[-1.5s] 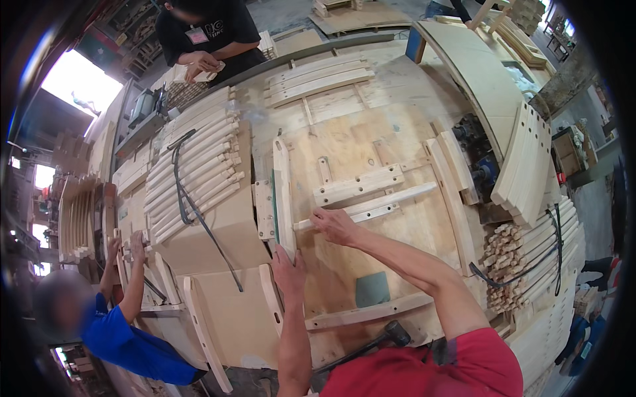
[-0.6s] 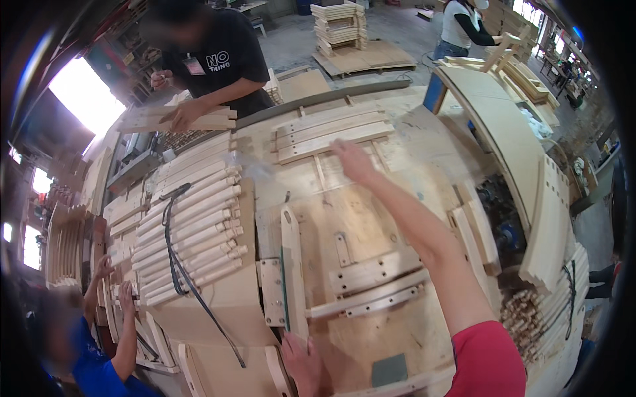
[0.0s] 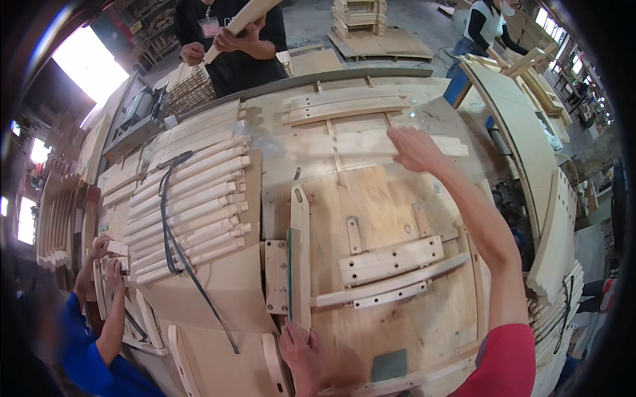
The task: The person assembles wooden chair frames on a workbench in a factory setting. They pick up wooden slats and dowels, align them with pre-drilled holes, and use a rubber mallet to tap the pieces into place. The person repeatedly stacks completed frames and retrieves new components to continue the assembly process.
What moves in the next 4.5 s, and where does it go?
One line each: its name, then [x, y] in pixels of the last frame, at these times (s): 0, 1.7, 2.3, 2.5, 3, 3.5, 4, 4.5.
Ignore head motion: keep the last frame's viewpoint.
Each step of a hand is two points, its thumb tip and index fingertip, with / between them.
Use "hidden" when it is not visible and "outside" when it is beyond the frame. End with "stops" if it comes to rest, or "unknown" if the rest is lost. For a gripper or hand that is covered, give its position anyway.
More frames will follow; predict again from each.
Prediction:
slotted wooden side rail: [301, 263] [364, 354] stops
slotted wooden side rail: [480, 278] [478, 264] [478, 258] [481, 260] [479, 259] [475, 259] stops
flat wooden slat with holes: [383, 147] [411, 240] [401, 231] [406, 231] [401, 228] [393, 228] stops
left hand: [312, 332]/[288, 322] [395, 235]/[381, 224] [393, 233]/[378, 221] [396, 234]/[380, 224] [396, 235]/[379, 225] [440, 254]/[431, 227] [456, 266]/[452, 254] [455, 267]/[451, 256]
right hand: [397, 158]/[390, 136] [475, 310]/[486, 299] [473, 307]/[483, 297] [475, 310]/[485, 299] [474, 310]/[484, 298] stops

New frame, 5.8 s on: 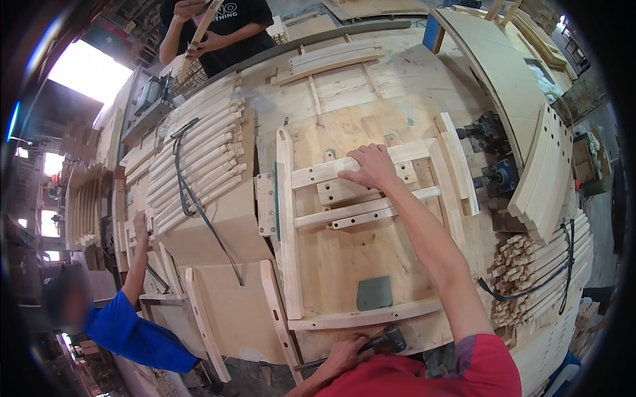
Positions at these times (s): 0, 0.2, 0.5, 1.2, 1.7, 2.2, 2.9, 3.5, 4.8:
black rubber mallet: [379, 343] [379, 344] [345, 330] [257, 258] [268, 170] [228, 121] [390, 350] stops
left hand: [372, 353]/[366, 342] [366, 355]/[359, 348] [328, 345]/[330, 341] [269, 283]/[260, 266] [260, 196]/[261, 194] [255, 161]/[260, 176] [373, 352]/[366, 358] [377, 288]/[372, 280] [420, 325]/[426, 312]
right hand: [341, 175]/[351, 156] [341, 175]/[352, 157] [341, 171]/[353, 154] [336, 169]/[351, 155] [334, 156]/[349, 141] [346, 170]/[360, 156] [339, 164]/[347, 152] [325, 162]/[337, 158] [331, 153]/[336, 158]

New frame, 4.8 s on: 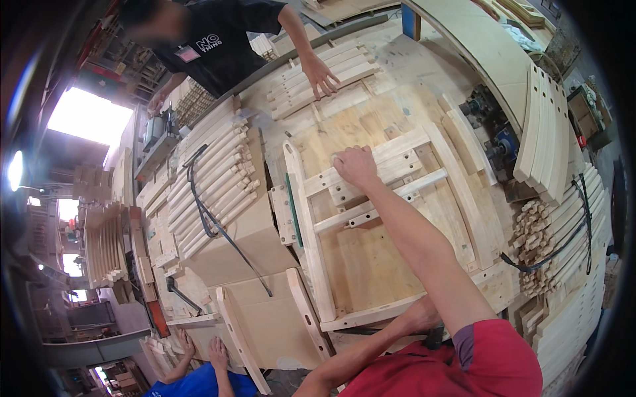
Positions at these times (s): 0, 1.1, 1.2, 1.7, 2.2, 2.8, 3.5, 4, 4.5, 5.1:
black rubber mallet: [433, 337] [360, 312] [341, 285] [312, 161] [368, 259] [409, 322] hidden hidden [407, 332] [407, 332]
slotted wooden side rail: [305, 228] [305, 228] [305, 228] [305, 228] [305, 228] [311, 252] outside outside outside outside
slotted wooden side rail: [457, 179] [457, 179] [457, 179] [457, 179] [457, 179] [478, 190] [538, 43] [517, 51] [514, 57] [514, 57]
wooden dowel: [371, 204] [371, 204] [371, 204] [371, 204] [371, 204] [387, 207] [489, 0] [473, 10] [461, 13] [461, 13]
flat wooden slat with holes: [364, 160] [366, 160] [365, 159] [385, 158] [377, 159] [371, 152] outside [479, 2] [471, 5] [471, 5]
slotted wooden side rail: [308, 318] [308, 318] [308, 318] [308, 318] [308, 318] [308, 318] [308, 318] [308, 318] [324, 333] [305, 345]
slotted wooden side rail: hidden hidden hidden hidden hidden hidden hidden hidden [561, 133] [585, 144]
left hand: [450, 309]/[454, 296] [348, 336]/[347, 327] [335, 314]/[334, 313] [325, 185]/[324, 195] [363, 286]/[361, 289] [402, 343]/[396, 342] [402, 344]/[400, 343] [397, 345]/[394, 340] [355, 347]/[340, 341] [336, 371]/[325, 366]
right hand: [338, 157]/[344, 161] [336, 161]/[341, 162] [334, 161]/[340, 161] [350, 159]/[357, 162] [434, 205]/[449, 179] [483, 228]/[475, 220] [527, 35]/[522, 37] [505, 54]/[508, 54] [550, 146]/[553, 149] [567, 206]/[571, 192]

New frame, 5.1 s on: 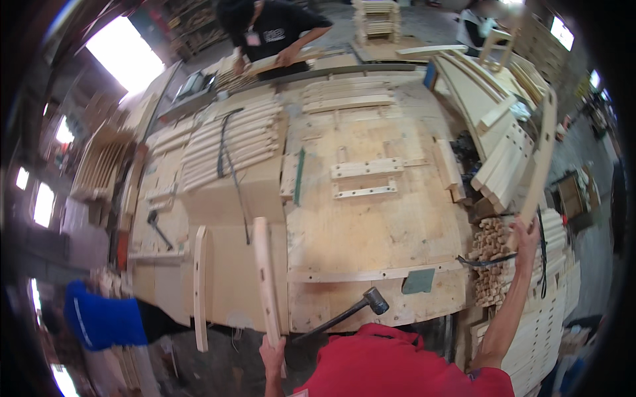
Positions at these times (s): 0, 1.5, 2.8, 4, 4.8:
slotted wooden side rail: [266, 288] [298, 174] [296, 178] [304, 180] [312, 150]
slotted wooden side rail: [540, 169] [434, 191] [434, 191] [434, 191] [448, 186]
wooden dowel: hidden hidden [458, 249] [371, 184] [391, 181]
left hand: [284, 335]/[274, 330] [301, 223]/[291, 207] [304, 221]/[295, 203] [304, 236]/[295, 219] [354, 190]/[351, 183]
right hand: [518, 214]/[524, 207] [491, 273]/[509, 279] [415, 275]/[423, 257] [364, 187]/[364, 186] [435, 213]/[450, 204]

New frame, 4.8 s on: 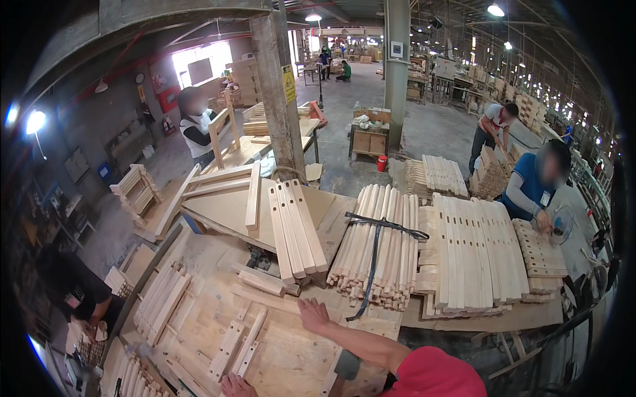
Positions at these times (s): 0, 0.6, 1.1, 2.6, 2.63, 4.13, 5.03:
slotted wooden side rail: [187, 379] outside outside [209, 394] [207, 394] outside outside
slotted wooden side rail: [278, 303] [255, 320] [255, 320] hidden hidden [239, 306] [268, 310]
wooden dowel: [248, 342] [229, 371] [242, 362] stops
flat wooden slat with holes: [169, 309] [169, 309] [169, 309] [174, 305] [175, 305] [216, 341] [219, 341]
left hand: [238, 375]/[232, 373] outside outside outside outside [210, 349]/[207, 352] [213, 343]/[211, 346]
right hand: [298, 319]/[298, 301] outside [237, 396]/[227, 389] [183, 305]/[170, 297] [183, 303]/[170, 296] [272, 321]/[269, 307] [318, 322]/[315, 303]

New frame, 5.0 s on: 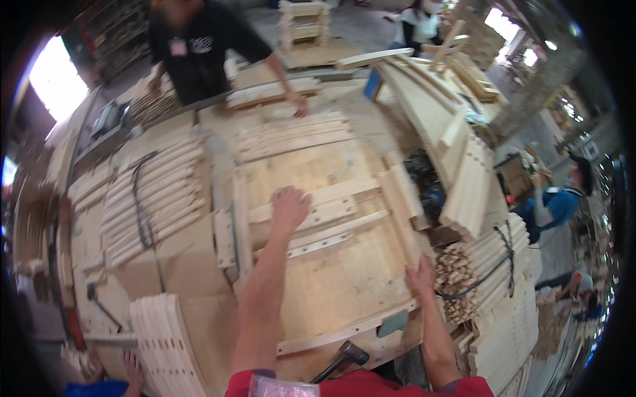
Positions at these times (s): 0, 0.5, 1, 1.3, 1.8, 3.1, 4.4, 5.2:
slotted wooden side rail: [242, 233] [242, 233] [242, 233] [242, 233] [242, 233] [242, 233] [246, 249] [246, 256]
slotted wooden side rail: [402, 223] [401, 221] [404, 226] [395, 222] [396, 225] [389, 229] [387, 220] [387, 220]
wooden dowel: [326, 233] [326, 233] [326, 233] [319, 236] [321, 236] [321, 238] [314, 238] [314, 238]
left hand: [309, 195]/[301, 195] [311, 196]/[302, 195] [324, 198]/[314, 188] [373, 226]/[372, 215] [370, 226]/[370, 221] [373, 228]/[371, 222] [264, 295]/[240, 279] [334, 371]/[327, 364]
right hand: [406, 268]/[420, 251] [407, 268]/[421, 253] [406, 272]/[421, 258] [401, 270]/[416, 255] [402, 272]/[418, 258] [394, 278]/[409, 265] [296, 222]/[301, 193] [299, 233]/[298, 191]

